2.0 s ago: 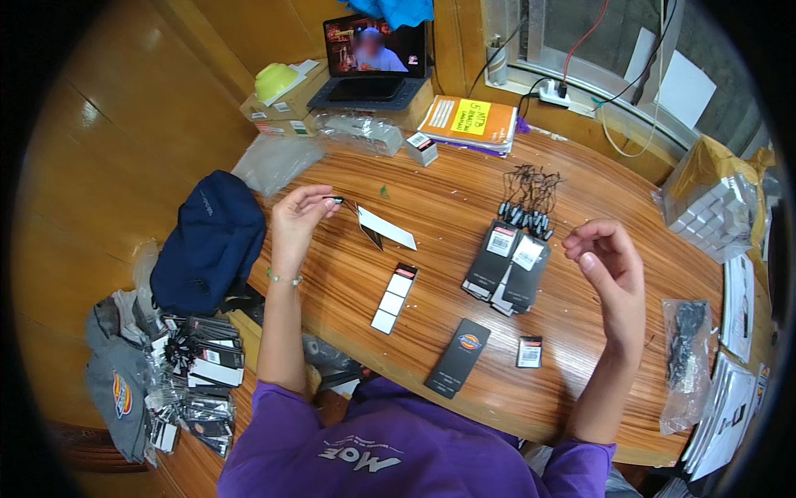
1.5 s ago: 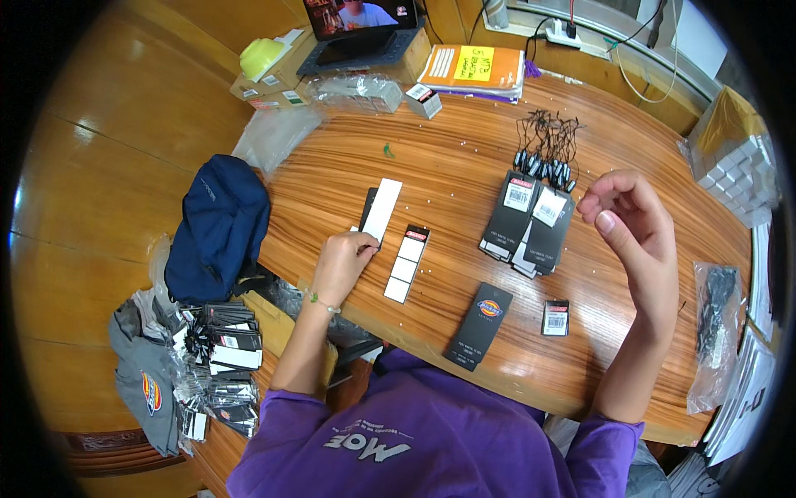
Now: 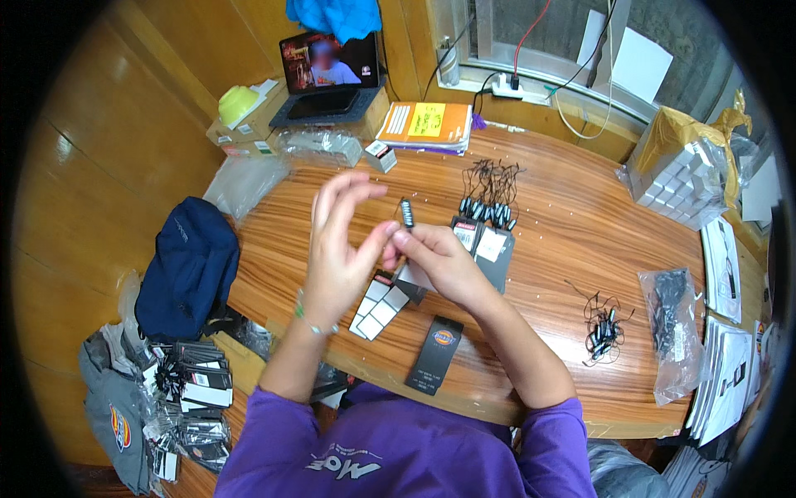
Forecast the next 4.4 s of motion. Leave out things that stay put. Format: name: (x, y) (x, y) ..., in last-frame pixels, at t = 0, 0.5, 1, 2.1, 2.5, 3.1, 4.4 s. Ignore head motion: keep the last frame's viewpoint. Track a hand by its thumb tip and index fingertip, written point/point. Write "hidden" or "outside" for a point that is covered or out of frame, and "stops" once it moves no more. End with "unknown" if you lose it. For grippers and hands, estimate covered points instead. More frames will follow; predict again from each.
black and white hang tag bundle with cord: (413, 276) (439, 236) (446, 245) (453, 245) stops
black Dickies logo tag: (434, 355) (434, 355) (434, 355) (434, 355) (434, 355) (432, 351) (456, 354)
small barcode tag: (504, 343) (504, 343) (504, 343) (504, 343) (504, 343) (518, 334) (456, 347)
left hand: (385, 224)/(377, 199) (449, 255)/(431, 212) (454, 234)/(451, 207) (413, 336)/(410, 295) (439, 361)/(441, 311) (430, 343)/(425, 328) (450, 345)/(459, 329)
right hand: (397, 234)/(385, 256) (453, 200)/(424, 200) (517, 162)/(500, 171) (496, 144)/(495, 142) (510, 323)/(514, 308) (519, 328)/(523, 319) (595, 357)/(601, 349)

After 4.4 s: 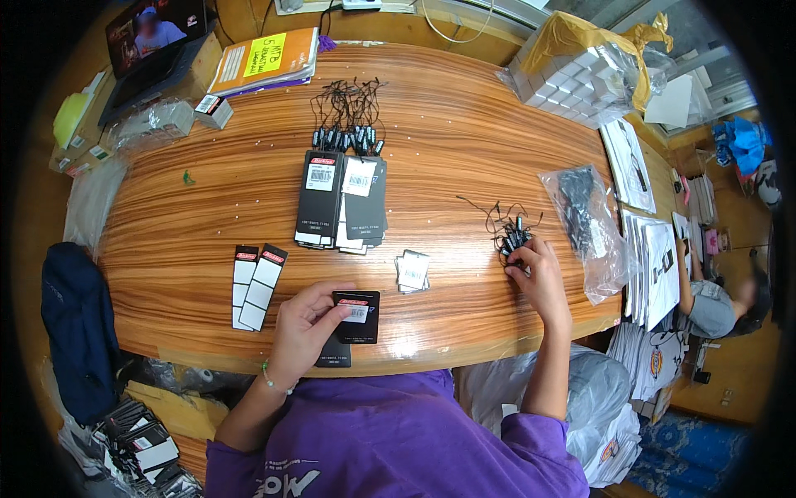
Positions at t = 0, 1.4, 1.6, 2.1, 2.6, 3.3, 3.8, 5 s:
black Dickies logo tag: (356, 317) (427, 292) (421, 299) (388, 260) (338, 218) (336, 213) (342, 206) hidden
small barcode tag: (353, 311) (423, 290) (417, 297) (383, 251) (333, 206) hidden hidden hidden
black cord with plastic seal: (515, 253) (452, 281) (461, 277) (468, 261) (365, 203) hidden hidden hidden
left hand: (346, 307)/(350, 285) (422, 285)/(431, 271) (417, 288)/(425, 276) (379, 243)/(387, 219) (327, 206)/(327, 185) (335, 218)/(333, 203) (335, 215)/(329, 201) (332, 212)/(342, 185)
right hand: (513, 271)/(517, 261) (471, 275)/(458, 262) (491, 275)/(488, 265) (515, 185)/(498, 212) (362, 216)/(373, 215) (362, 212)/(370, 211) (350, 215)/(360, 214) (346, 200)/(350, 207)

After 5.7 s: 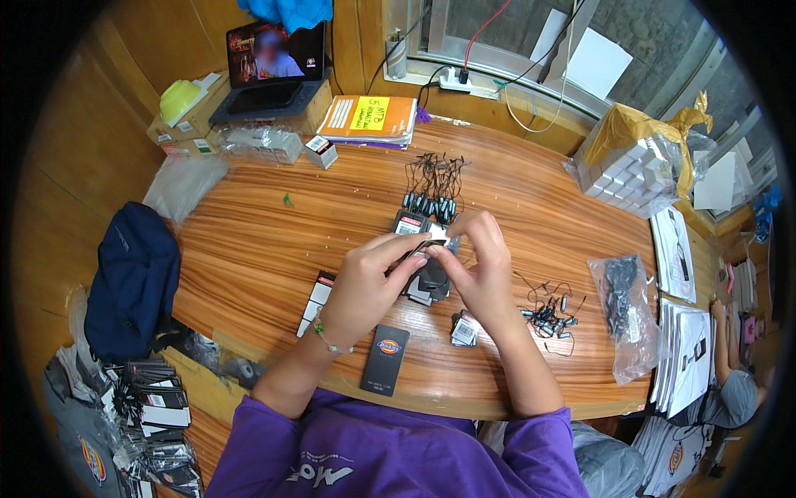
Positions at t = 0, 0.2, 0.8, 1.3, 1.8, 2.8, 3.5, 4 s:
black Dickies logo tag: (420, 256) (418, 263) (431, 287) (450, 283) (462, 291) (424, 298) (430, 309) hidden
small barcode tag: hidden (421, 260) (432, 282) (455, 271) (463, 273) hidden hidden hidden
black cord with plastic seal: (435, 245) (440, 248) (463, 290) (469, 266) (478, 272) hidden (445, 249) (444, 294)
narrow white strip tag with red logo: (326, 312) (326, 312) (326, 312) (326, 312) (335, 312) (415, 284) (433, 272) (454, 297)
left hand: (420, 261)/(425, 237) (420, 261)/(424, 232) (424, 297)/(431, 256) (333, 314)/(342, 268) (335, 313)/(353, 277) (420, 288)/(420, 272) (428, 285)/(431, 269) (416, 282)/(427, 280)
right hand: (437, 249)/(447, 237) (432, 256)/(436, 248) (510, 222)/(496, 224) (514, 248)/(507, 220) (512, 246)/(503, 225) (445, 275)/(447, 260) (456, 250)/(443, 226) (544, 218)/(534, 218)

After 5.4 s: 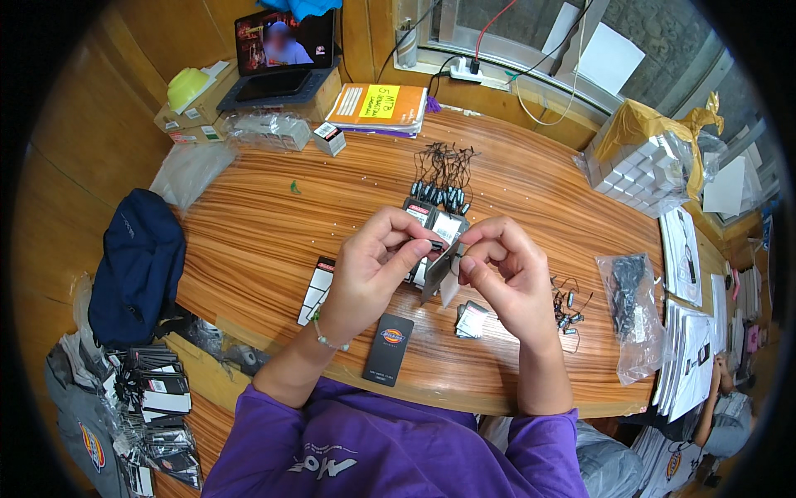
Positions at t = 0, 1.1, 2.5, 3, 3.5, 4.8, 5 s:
black Dickies logo tag: (439, 273) (425, 290) (416, 286) (373, 269) (376, 266) (383, 248) (382, 256)
black cord with plastic seal: (438, 248) (442, 263) (487, 230) (455, 225) (462, 224) (437, 235) (443, 243)
narrow white strip tag with red logo: (450, 285) (439, 287) (380, 320) hidden hidden (372, 282) (400, 282)
left hand: (427, 243)/(427, 233) (434, 258)/(436, 250) (439, 270)/(443, 236) (392, 239)/(421, 225) (394, 233)/(427, 229) (387, 267)/(402, 230) (389, 267)/(407, 244)
right hand: (464, 262)/(464, 242) (448, 271)/(457, 251) (513, 202)/(496, 221) (562, 189)/(547, 209) (569, 190)/(554, 211) (562, 219)/(533, 244) (568, 222)/(538, 245)

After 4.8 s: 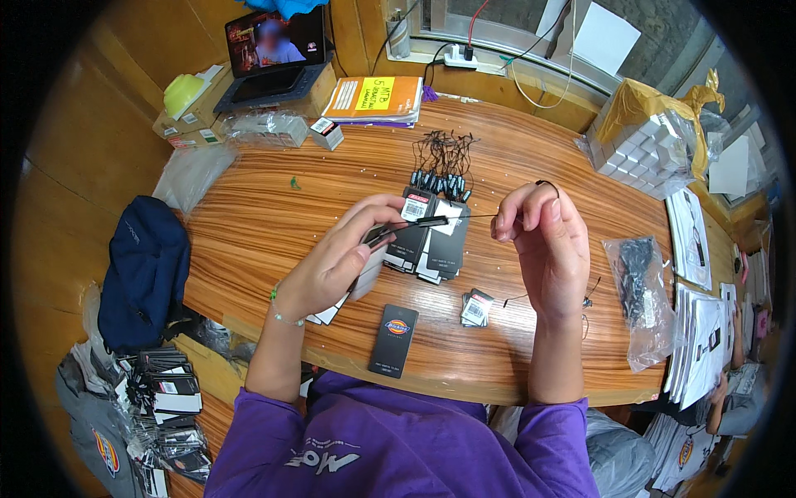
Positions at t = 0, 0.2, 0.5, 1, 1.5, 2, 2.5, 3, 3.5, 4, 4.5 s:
black Dickies logo tag: (378, 238) (378, 246) (377, 253) (386, 255) (385, 277) (395, 271) (400, 260) (400, 259) (398, 266) stops
black cord with plastic seal: (432, 222) (438, 230) (440, 233) (443, 238) (449, 237) (449, 245) (448, 243) (452, 247) (449, 252) (457, 245) (440, 228)
narrow white strip tag with red logo: (368, 273) (398, 271) (403, 260) (415, 268) (428, 301) (434, 317) (425, 265) (431, 296) (405, 328) (425, 309) (432, 292)
left hand: (384, 257)/(399, 219) (387, 257)/(405, 233) (412, 295)/(411, 240) (413, 266)/(417, 229) (417, 269)/(423, 245) (426, 285)/(433, 258) (432, 282)/(432, 250) (415, 265)/(438, 241) (407, 277)/(433, 260) (418, 272)/(437, 248) (425, 280)/(435, 250)
right hand: (560, 199)/(532, 227) (567, 202)/(537, 228) (569, 201)/(538, 226) (561, 206)/(531, 223) (589, 196)/(558, 215) (581, 195)/(550, 216) (583, 201)/(550, 221) (588, 204)/(554, 224) (590, 204)/(557, 225) (598, 196)/(566, 213) (491, 205)/(487, 190)

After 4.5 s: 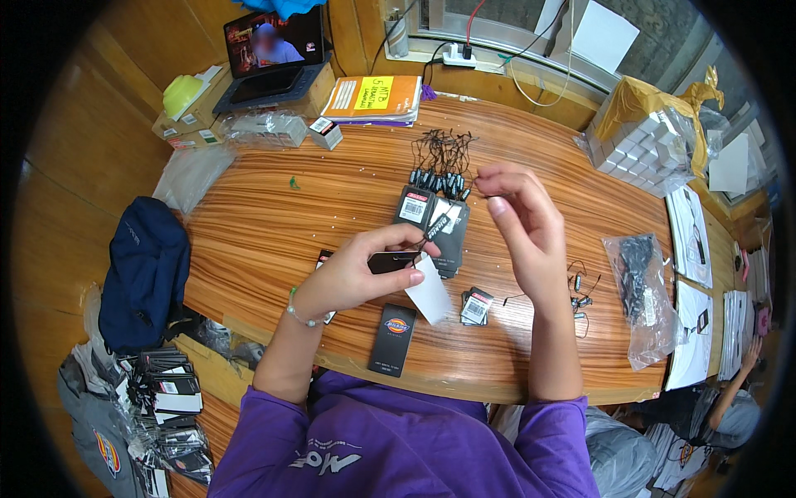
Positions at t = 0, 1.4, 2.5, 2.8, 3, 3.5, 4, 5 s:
black Dickies logo tag: (391, 263) (386, 254) (417, 256) (413, 268) (427, 263) (439, 270) (406, 291) (438, 241)
black cord with plastic seal: (437, 227) (426, 231) (440, 247) (463, 221) (476, 208) (479, 219) (474, 229) (487, 179)
narrow white strip tag with red logo: (429, 290) hidden (411, 301) (380, 315) hidden hidden hidden hidden
left hand: (422, 278)/(432, 248) (360, 195)/(383, 207) (409, 220)/(438, 222) (438, 255)/(450, 236) (451, 275)/(458, 232) (452, 287)/(463, 225) (421, 313)/(435, 294) (443, 219)/(447, 202)
right hand: (487, 202)/(483, 188) (427, 247)/(430, 238) (434, 249)/(447, 233) (457, 233)/(463, 219) (472, 215)/(475, 203) (480, 224)/(481, 214) (473, 231)/(474, 223) (574, 112)/(564, 105)

